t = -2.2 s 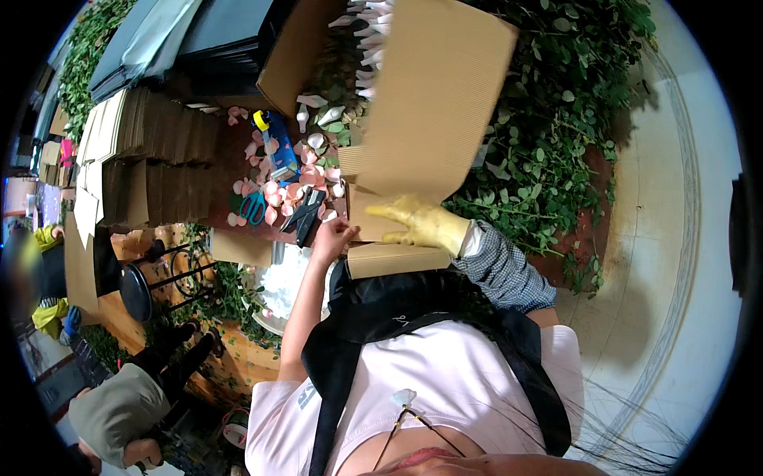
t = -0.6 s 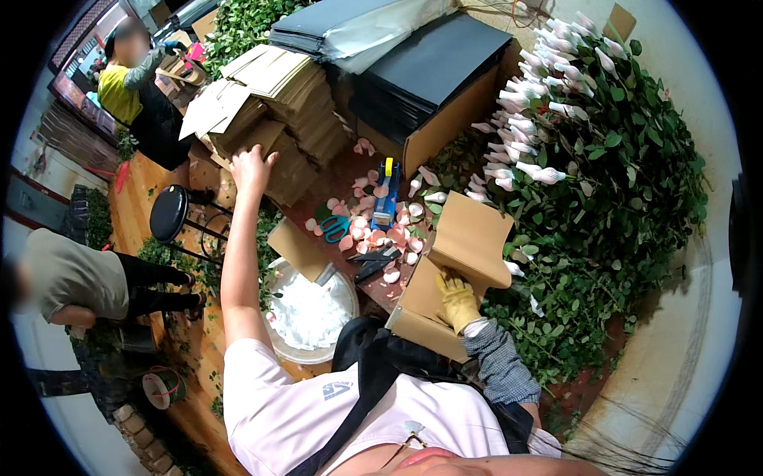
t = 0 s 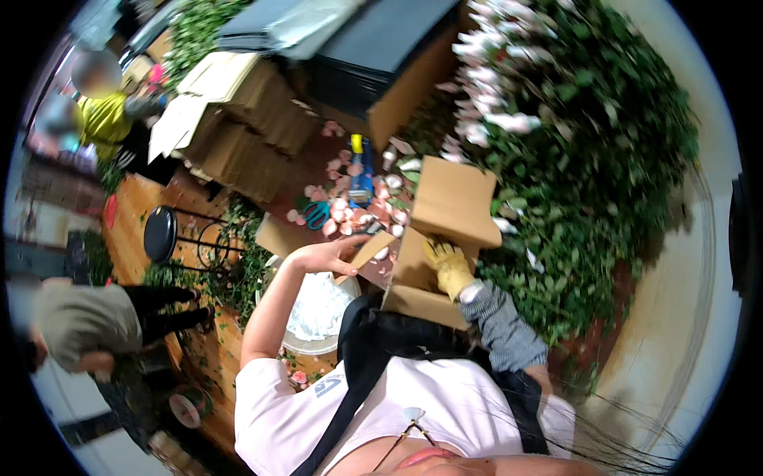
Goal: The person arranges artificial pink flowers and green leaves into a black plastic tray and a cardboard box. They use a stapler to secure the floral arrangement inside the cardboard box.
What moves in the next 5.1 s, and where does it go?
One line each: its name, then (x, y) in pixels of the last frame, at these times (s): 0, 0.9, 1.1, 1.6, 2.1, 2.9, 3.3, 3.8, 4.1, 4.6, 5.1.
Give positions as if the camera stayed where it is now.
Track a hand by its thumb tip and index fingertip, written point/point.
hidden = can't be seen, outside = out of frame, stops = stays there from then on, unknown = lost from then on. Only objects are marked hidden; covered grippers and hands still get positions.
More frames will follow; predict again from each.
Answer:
small cardboard strip: (370, 251) (436, 260) (443, 257) (451, 258) (447, 253) (435, 263) (435, 247) stops
pair of leafy pink roses: hidden hidden hidden hidden (557, 246) (468, 285) (455, 288) (442, 286) (437, 284) (441, 283) (435, 287)
leafy pink rose: hidden hidden hidden hidden hidden hidden hidden hidden hidden (559, 267) (458, 286)
left hand: (360, 267)/(366, 238) (418, 262)/(408, 259) (420, 276)/(417, 266) (421, 281)/(416, 271) (415, 271)/(412, 263) (412, 242)/(410, 245) (419, 239)/(421, 252) (409, 282)/(413, 274) (410, 280)/(412, 271) (414, 280)/(416, 269) (410, 274)/(415, 259)
right hand: (434, 272)/(428, 245) (421, 268)/(419, 244) (442, 264)/(442, 256) (521, 273)/(530, 261) (566, 266)/(568, 264) (484, 297)/(492, 280) (468, 298)/(469, 291) (513, 278)/(529, 268) (537, 280)/(546, 275) (560, 304)/(565, 292) (488, 302)/(485, 296)

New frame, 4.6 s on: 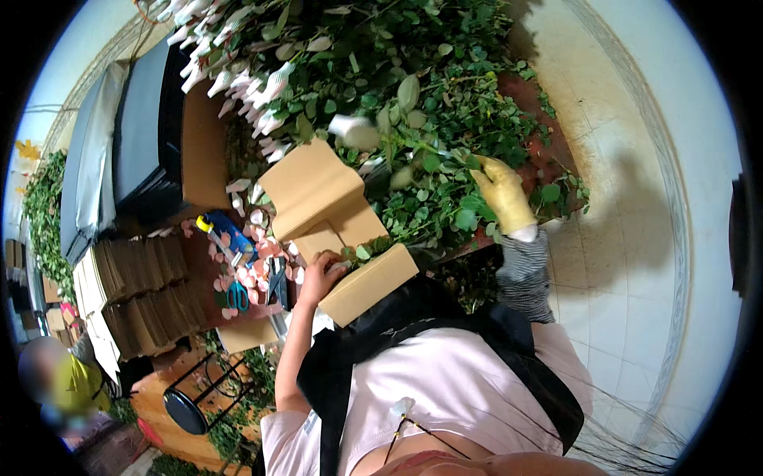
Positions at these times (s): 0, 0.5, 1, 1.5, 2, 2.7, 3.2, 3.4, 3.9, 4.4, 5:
leafy pink rose: (435, 150) (380, 240) (370, 241) stops
leafy pink rose: hidden hidden hidden (433, 95) (381, 228) stops
leafy pink rose: hidden hidden hidden hidden hidden hidden (436, 120) (421, 128) (429, 114) (423, 90) (391, 147)
left hand: (344, 269)/(339, 259) (336, 269)/(328, 255) (338, 275)/(329, 256) (342, 276)/(332, 255) (335, 268)/(330, 257) (332, 264)/(329, 252) (336, 265)/(331, 254) (337, 265)/(331, 254) (339, 264)/(332, 253) (339, 264)/(332, 251) (341, 261)/(327, 240)
right hand: (474, 173)/(468, 159) (420, 224)/(413, 222) (432, 134)/(427, 126) (474, 125)/(465, 111) (415, 218)/(409, 220) (435, 132)/(435, 124) (462, 105)/(465, 95) (435, 125)/(433, 106) (442, 104)/(445, 98) (450, 106)/(448, 98) (411, 172)/(406, 158)

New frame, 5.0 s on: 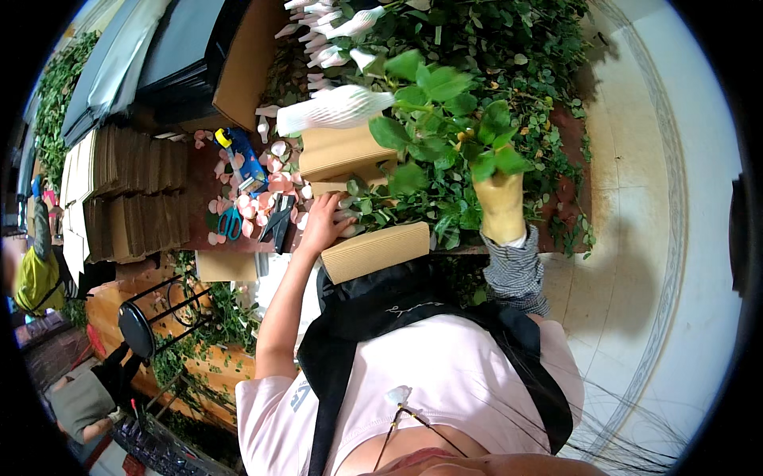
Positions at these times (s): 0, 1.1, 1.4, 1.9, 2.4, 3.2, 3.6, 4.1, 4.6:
leafy pink rose: (453, 125) (400, 190) (400, 188) (455, 164) (402, 179) (403, 184) (404, 170) stops
white foam net sleeves: hidden hidden hidden hidden hidden (342, 219) (342, 219) (284, 218) (322, 219)
left hand: (349, 220)/(343, 195) (351, 221)/(339, 198) (347, 220)/(337, 195) (347, 221)/(338, 196) (346, 221)/(336, 195) (349, 221)/(339, 196) (310, 221)/(317, 226) (277, 221)/(285, 229) (303, 220)/(305, 225)
right hand: (466, 155)/(465, 140) (421, 187)/(419, 189) (424, 187)/(425, 179) (495, 167)/(489, 158) (419, 181)/(412, 165) (417, 189)/(418, 176) (384, 222)/(365, 201) (377, 228)/(379, 225) (378, 219)/(380, 215)

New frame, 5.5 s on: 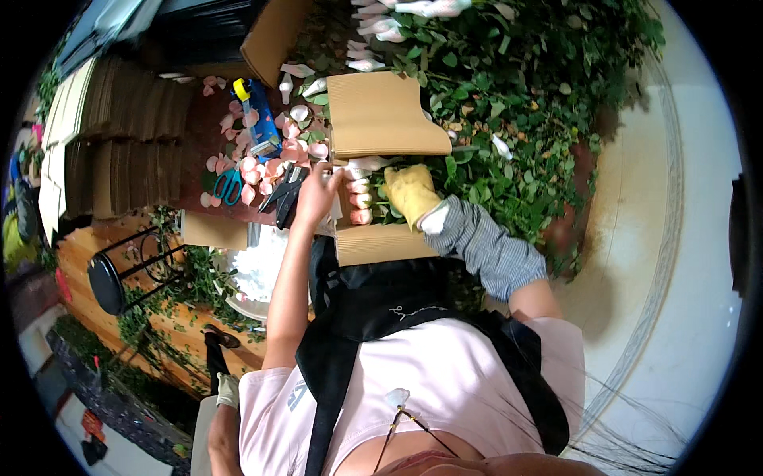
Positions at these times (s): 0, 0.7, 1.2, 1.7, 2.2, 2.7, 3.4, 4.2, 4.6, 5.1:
white foam net sleeves: (334, 196) (322, 212) (271, 264) hidden hidden hidden hidden hidden hidden hidden
left hand: (339, 172)/(330, 167) (321, 187)/(315, 194) (270, 252)/(254, 248) (339, 198)/(339, 197) (352, 192)/(352, 182) (358, 196)/(356, 180) (348, 185)/(346, 181) (333, 208)/(338, 203) (350, 201)/(351, 186) (342, 214)/(345, 208)
right hand: (386, 188)/(395, 178) (386, 172)/(390, 173) (386, 173)/(394, 170) (383, 187)/(383, 177) (383, 189)/(385, 181) (384, 189)/(385, 180) (384, 191)/(387, 183) (375, 218)/(375, 187) (366, 222)/(373, 186) (368, 198)/(369, 183)

